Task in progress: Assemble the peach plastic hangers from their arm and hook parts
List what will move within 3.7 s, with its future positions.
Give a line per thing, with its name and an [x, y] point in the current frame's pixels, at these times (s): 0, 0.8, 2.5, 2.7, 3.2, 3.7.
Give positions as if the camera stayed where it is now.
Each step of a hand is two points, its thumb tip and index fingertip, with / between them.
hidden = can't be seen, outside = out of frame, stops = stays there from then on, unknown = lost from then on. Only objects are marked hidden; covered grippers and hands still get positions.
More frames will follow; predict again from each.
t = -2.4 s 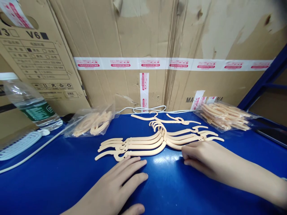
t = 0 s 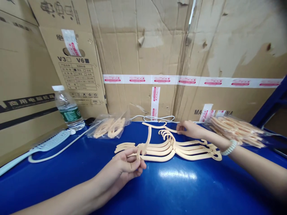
peach hanger end piece: [143, 148] [127, 133] [133, 141] [132, 141] [124, 143] [119, 146]
peach folding hanger: [164, 127] [170, 134] [198, 151] [199, 152] [183, 156] [179, 141]
left hand: [146, 161]/[143, 156] [138, 145]/[133, 143] [141, 151]/[139, 153] [142, 152]/[139, 152] [140, 151]/[133, 154] [139, 150]/[131, 152]
right hand: [177, 132]/[178, 134] [198, 143]/[199, 147] [209, 151]/[202, 146] [210, 152]/[203, 146] [203, 160]/[196, 154] [198, 160]/[193, 151]

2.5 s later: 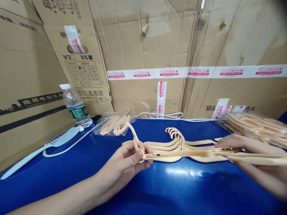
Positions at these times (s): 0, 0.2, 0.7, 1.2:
peach hanger end piece: [137, 141] [136, 141] [128, 143] [122, 146]
peach folding hanger: [215, 155] [216, 156] [196, 159] [190, 142]
left hand: [146, 152]/[144, 154] [147, 153]/[144, 153] [146, 152]/[138, 154] [144, 150]/[136, 152]
right hand: [228, 154]/[219, 148] [229, 155]/[220, 149] [219, 164]/[210, 157] [213, 165]/[207, 154]

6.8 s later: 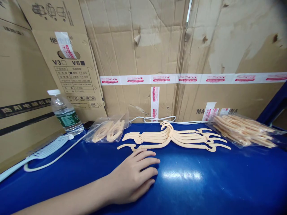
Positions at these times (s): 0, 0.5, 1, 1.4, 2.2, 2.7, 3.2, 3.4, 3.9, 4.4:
peach folding hanger: [170, 139] [170, 139] [170, 139] [170, 139] [184, 124] [170, 138] [167, 136] [170, 138] [168, 136] [171, 151]
left hand: [151, 178]/[160, 176] [152, 179]/[159, 176] [153, 177]/[159, 176] [152, 182]/[161, 179] [142, 151]/[136, 140] [149, 158]/[152, 149] [148, 153]/[149, 159] [149, 154]/[149, 161] [148, 153]/[148, 161] [147, 151]/[144, 145]

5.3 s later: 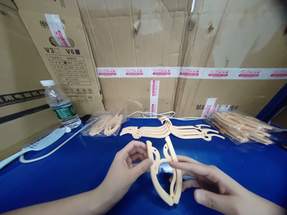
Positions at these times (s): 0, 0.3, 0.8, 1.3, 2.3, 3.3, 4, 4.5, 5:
peach folding hanger: [166, 172] [168, 171] [168, 171] [167, 170] [159, 165] stops
left hand: [155, 159]/[149, 152] [159, 172]/[160, 165] [158, 171]/[165, 167] [151, 182]/[159, 175] [151, 179]/[152, 169] [144, 172]/[150, 163] [142, 171]/[148, 163] [143, 170]/[150, 163] [143, 170]/[150, 161]
right hand: [194, 192]/[175, 165] [196, 204]/[175, 168] [195, 210]/[173, 173] [185, 194]/[170, 157] [186, 184]/[168, 165] [185, 193]/[166, 163] stops

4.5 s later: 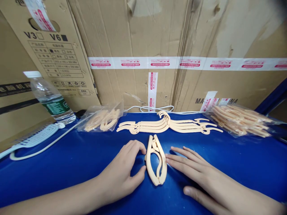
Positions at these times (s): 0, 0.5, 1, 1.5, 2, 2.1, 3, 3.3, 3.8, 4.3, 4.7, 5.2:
peach folding hanger: [169, 127] [169, 127] [169, 127] [169, 127] [169, 127] [169, 127] [169, 127] [169, 127] [170, 126] [179, 111] [165, 125] [161, 125]
left hand: [140, 165]/[147, 158] [140, 165]/[148, 156] [140, 165]/[148, 156] [140, 166]/[148, 156] [140, 165]/[148, 155] [140, 165]/[148, 156] [139, 156]/[143, 148] [139, 154]/[142, 147] [138, 150]/[140, 144] [136, 140]/[132, 127] [139, 144]/[134, 124] [138, 140]/[140, 135]

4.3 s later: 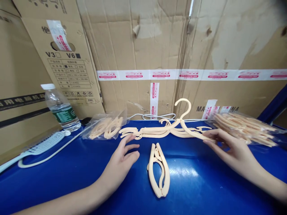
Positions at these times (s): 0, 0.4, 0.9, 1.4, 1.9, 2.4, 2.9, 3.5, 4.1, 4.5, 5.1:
peach folding hanger: [180, 121] [168, 134] [164, 134] [165, 133] [170, 141] [170, 142] [175, 170] [169, 172] [174, 171] [174, 173] [183, 168]
left hand: [139, 149]/[135, 135] [142, 152]/[138, 132] [142, 148]/[143, 144] [145, 150]/[146, 143] [145, 150]/[145, 138] [145, 150]/[140, 144] [149, 153]/[146, 151] [155, 162]/[149, 157] [164, 196]/[170, 166] [165, 193]/[173, 169] [157, 205]/[172, 195]
right hand: [205, 141]/[203, 137] [202, 152]/[196, 148] [209, 149]/[201, 143] [213, 145]/[203, 136] [205, 143]/[199, 134] [210, 139]/[210, 134] [205, 143]/[204, 146] [194, 188]/[176, 165] [205, 207]/[180, 167] [204, 206]/[181, 175] [191, 192]/[178, 155]

